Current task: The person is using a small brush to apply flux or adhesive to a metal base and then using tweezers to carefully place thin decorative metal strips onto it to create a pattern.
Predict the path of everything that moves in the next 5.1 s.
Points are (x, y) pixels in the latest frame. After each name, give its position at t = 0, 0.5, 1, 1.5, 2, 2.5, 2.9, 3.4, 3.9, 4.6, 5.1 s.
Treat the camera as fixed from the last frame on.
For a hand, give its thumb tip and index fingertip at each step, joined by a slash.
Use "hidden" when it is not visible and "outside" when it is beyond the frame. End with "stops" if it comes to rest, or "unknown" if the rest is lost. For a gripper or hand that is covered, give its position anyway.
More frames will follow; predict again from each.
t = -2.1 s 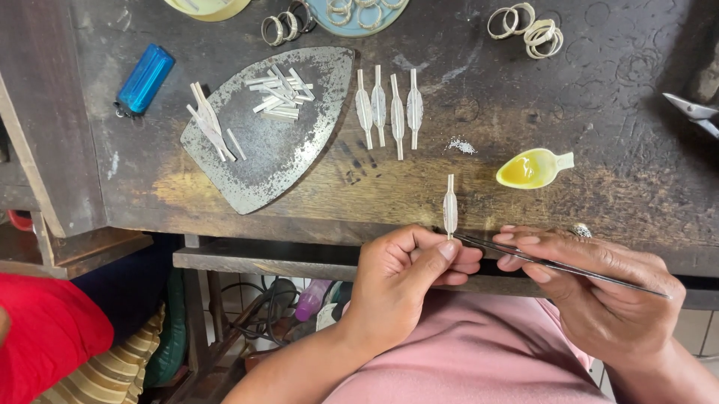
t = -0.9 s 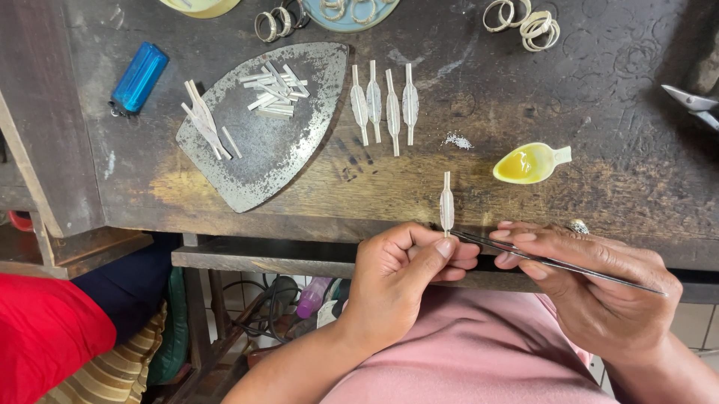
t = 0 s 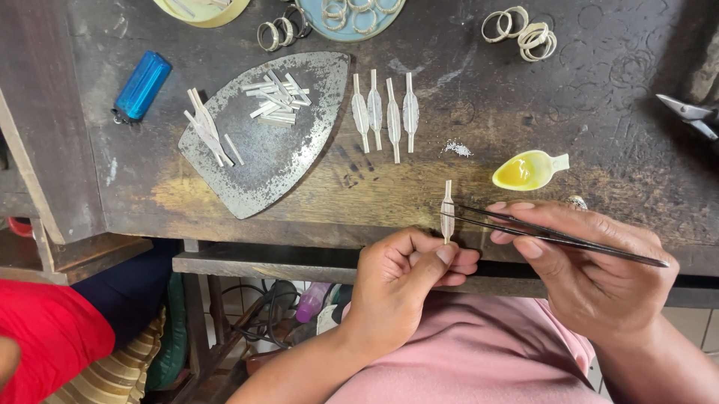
metal tweezers: (558, 237) (557, 236) (558, 237) (564, 242) (559, 251) (560, 252) (562, 250) (561, 239) (593, 221) (680, 241) (454, 131)
leaf-shaped silver ring blank: (447, 213) (447, 213) (447, 213) (446, 212) (445, 211) (446, 211) (446, 210) (446, 212) (446, 211) (432, 223) (415, 217)
left hand: (450, 249)/(457, 258) (450, 250)/(457, 257) (450, 248)/(457, 258) (448, 248)/(458, 257) (448, 248)/(456, 259) (449, 249)/(456, 259) (449, 249)/(459, 258) (450, 250)/(457, 257) (449, 249)/(456, 258) (434, 257)/(442, 266) (423, 247)/(431, 254)
right hand: (518, 231)/(521, 211) (518, 229)/(521, 210) (517, 232)/(521, 211) (523, 236)/(522, 216) (521, 247)/(515, 231) (519, 246)/(515, 231) (523, 246)/(520, 227) (519, 231)/(524, 210) (561, 219)/(553, 195) (648, 261)/(586, 242) (415, 157)/(428, 183)

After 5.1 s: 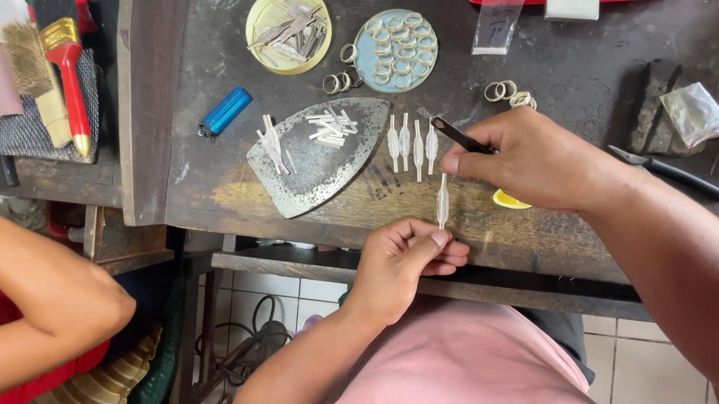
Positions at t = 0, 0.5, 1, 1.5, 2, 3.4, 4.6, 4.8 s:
metal tweezers: (472, 145) (470, 111) (462, 94) (465, 97) (466, 104) (476, 178) (470, 182) (467, 179)
leaf-shaped silver ring blank: (443, 203) (445, 170) (440, 145) stops
left hand: (444, 236)/(450, 243) (419, 224)/(424, 223) (405, 202)/(405, 194) (406, 204)/(404, 195) (407, 205)/(405, 196) (425, 182)/(423, 175) stops
right hand: (444, 161)/(451, 183) (442, 130)/(454, 150) (450, 108)/(444, 126) (444, 107)/(451, 119) (450, 104)/(452, 112) (464, 170)/(457, 166) stops

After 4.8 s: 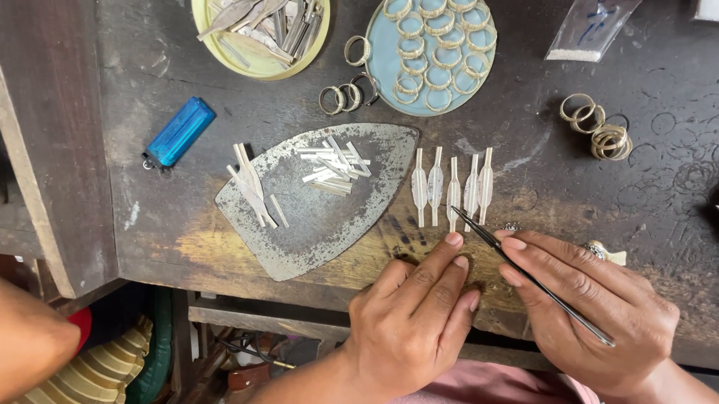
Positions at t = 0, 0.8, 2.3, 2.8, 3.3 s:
metal tweezers: (531, 277) (548, 286) (691, 313) (692, 319) (693, 313)
left hand: (475, 287)/(465, 264) (475, 290)/(469, 264) (453, 295)/(447, 292) (450, 294)/(445, 282) (457, 285)/(437, 248)
right hand: (519, 260)/(511, 251) (531, 261)/(517, 259) (693, 331)/(674, 306) (673, 326)/(691, 311) (674, 323)/(693, 307)

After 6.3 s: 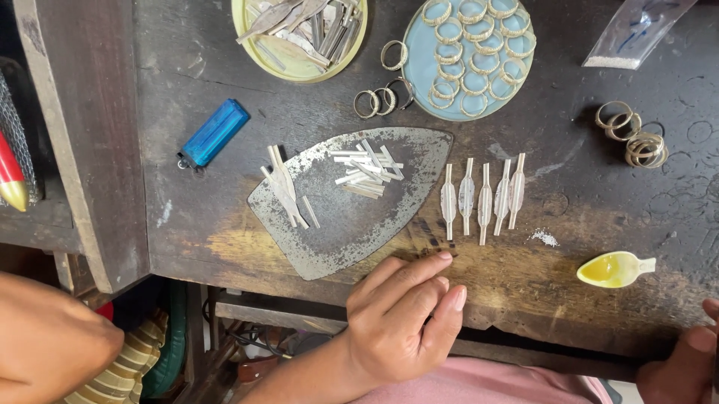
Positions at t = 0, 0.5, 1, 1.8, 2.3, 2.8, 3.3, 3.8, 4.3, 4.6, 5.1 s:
left hand: (458, 285)/(443, 300) (461, 282)/(445, 295) (468, 288)/(454, 292) (545, 308)/(526, 266) (547, 302)/(531, 254) (541, 306)/(516, 273) (544, 301)/(518, 267) (542, 309)/(519, 274) (516, 335)/(442, 370) outside outside

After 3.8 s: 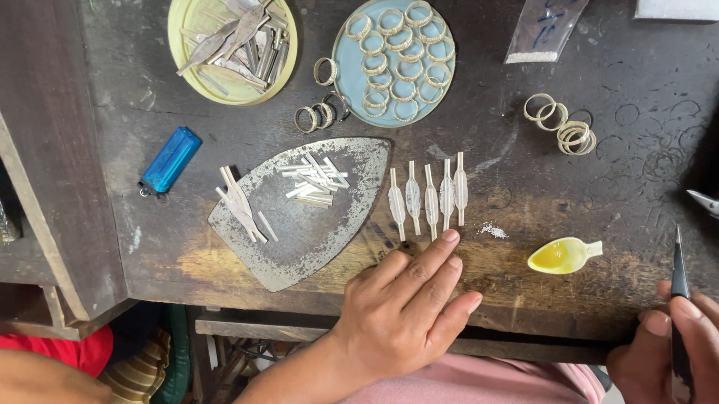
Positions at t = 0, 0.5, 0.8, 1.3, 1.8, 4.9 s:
metal tweezers: (680, 314) (694, 327) (700, 338) outside (706, 274) hidden
left hand: (480, 298)/(458, 266) (450, 324)/(384, 365) outside outside (655, 297)/(533, 352) (189, 53)/(203, 58)
right hand: (661, 313)/(678, 307) (673, 317)/(691, 307) (688, 332)/(691, 316) (696, 365)/(697, 363) (656, 235)/(656, 207) unknown

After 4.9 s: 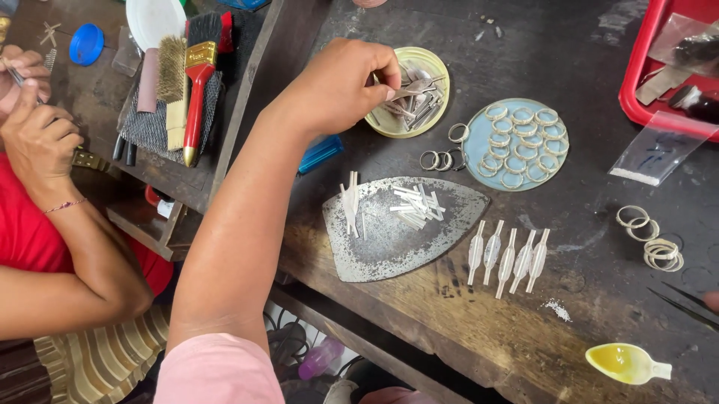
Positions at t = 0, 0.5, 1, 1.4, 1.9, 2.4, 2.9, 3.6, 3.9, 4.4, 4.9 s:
patterned silver ring blank: (407, 91) (387, 122) (483, 256) (561, 367) (570, 351) (575, 357) stops
left hand: (384, 90)/(392, 95) (388, 142)/(400, 104) (553, 369)/(565, 358) (532, 357)/(543, 347) outside/(569, 378) outside outside outside outside outside outside

